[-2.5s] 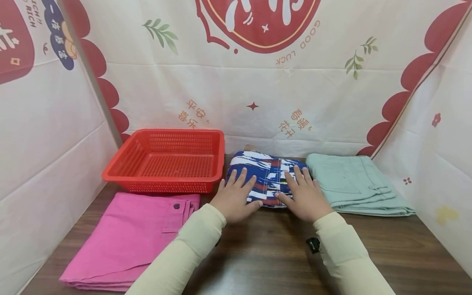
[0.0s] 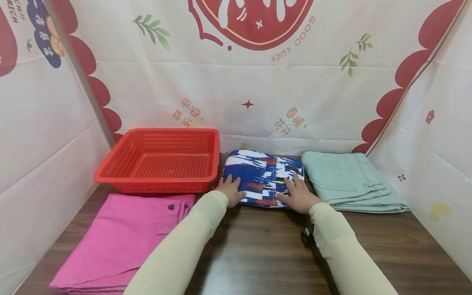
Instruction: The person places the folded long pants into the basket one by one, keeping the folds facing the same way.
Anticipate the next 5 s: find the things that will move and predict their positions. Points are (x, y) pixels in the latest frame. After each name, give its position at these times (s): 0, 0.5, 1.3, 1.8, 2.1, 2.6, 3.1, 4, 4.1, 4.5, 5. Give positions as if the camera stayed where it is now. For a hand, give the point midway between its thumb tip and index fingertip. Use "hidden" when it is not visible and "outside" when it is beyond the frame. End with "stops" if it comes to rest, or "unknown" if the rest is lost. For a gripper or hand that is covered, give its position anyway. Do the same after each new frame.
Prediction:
left hand: (250, 186) (250, 187) (250, 188) (248, 187) (246, 189) (245, 190) (241, 185) (239, 181) (238, 180) (233, 178) (263, 168)
right hand: (288, 186) (289, 186) (288, 188) (291, 188) (293, 188) (296, 189) (303, 182) (305, 190) stops

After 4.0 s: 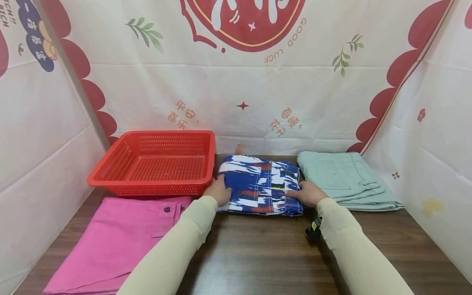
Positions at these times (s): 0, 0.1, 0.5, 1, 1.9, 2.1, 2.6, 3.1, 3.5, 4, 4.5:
left hand: (235, 182) (234, 181) (229, 179) (258, 169) (230, 187) (230, 189) (230, 191) (230, 189) (228, 184) (229, 190) (230, 190)

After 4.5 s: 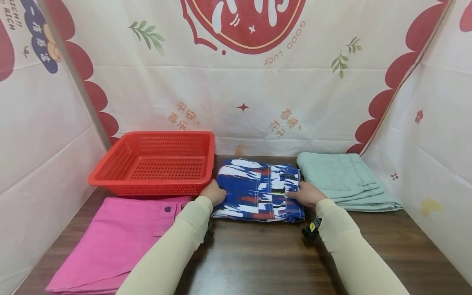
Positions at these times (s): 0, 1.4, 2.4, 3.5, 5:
folded blue and white patterned pants: (260, 191) (264, 186) (265, 184) (264, 181) (258, 178)
left hand: (230, 190) (233, 183) (235, 180) (232, 177) (223, 175)
right hand: (299, 190) (301, 182) (306, 180) (305, 177) (304, 173)

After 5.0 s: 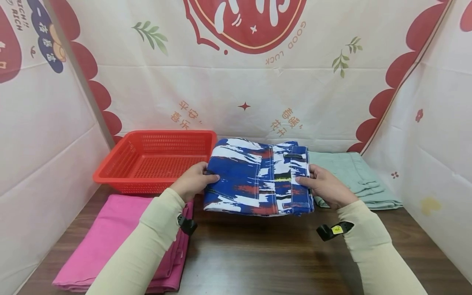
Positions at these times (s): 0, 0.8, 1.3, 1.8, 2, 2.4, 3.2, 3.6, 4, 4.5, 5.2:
folded blue and white patterned pants: (259, 176) (255, 173) (250, 170) (247, 167) (247, 167) (246, 166) (241, 166) (237, 166) (236, 164) (232, 163) (231, 161)
left hand: (225, 173) (220, 170) (215, 167) (212, 165) (211, 164) (211, 164) (206, 163) (203, 165) (201, 164) (197, 163) (197, 163)
right hand: (304, 171) (301, 168) (297, 166) (294, 163) (294, 163) (294, 161) (290, 162) (286, 163) (285, 161) (282, 159) (280, 159)

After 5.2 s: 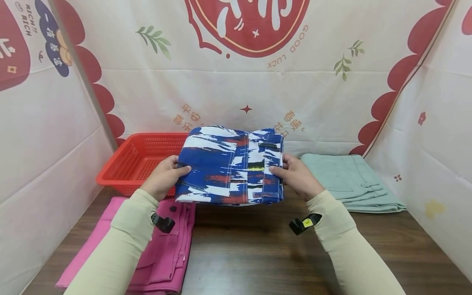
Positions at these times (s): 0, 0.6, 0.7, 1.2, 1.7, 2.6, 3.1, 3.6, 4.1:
folded blue and white patterned pants: (231, 164) (227, 162) (227, 163) (220, 159) (214, 154) (200, 146) (191, 144) (183, 142) (178, 141)
left hand: (197, 165) (193, 163) (192, 163) (187, 160) (180, 154) (167, 145) (158, 141) (150, 141) (146, 142)
right hand: (279, 162) (274, 159) (274, 159) (269, 155) (262, 150) (248, 144) (240, 141) (231, 140) (227, 139)

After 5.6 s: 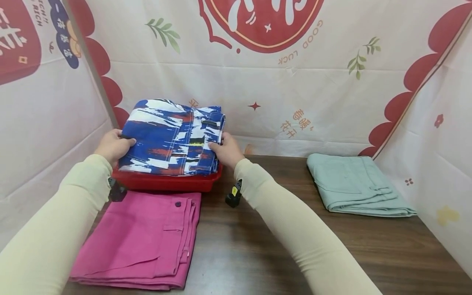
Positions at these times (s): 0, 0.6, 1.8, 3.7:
folded blue and white patterned pants: (172, 138) (167, 139) (168, 147) (170, 159)
left hand: (140, 137) (136, 137) (139, 144) (146, 156)
right hand: (219, 138) (214, 140) (213, 146) (204, 159)

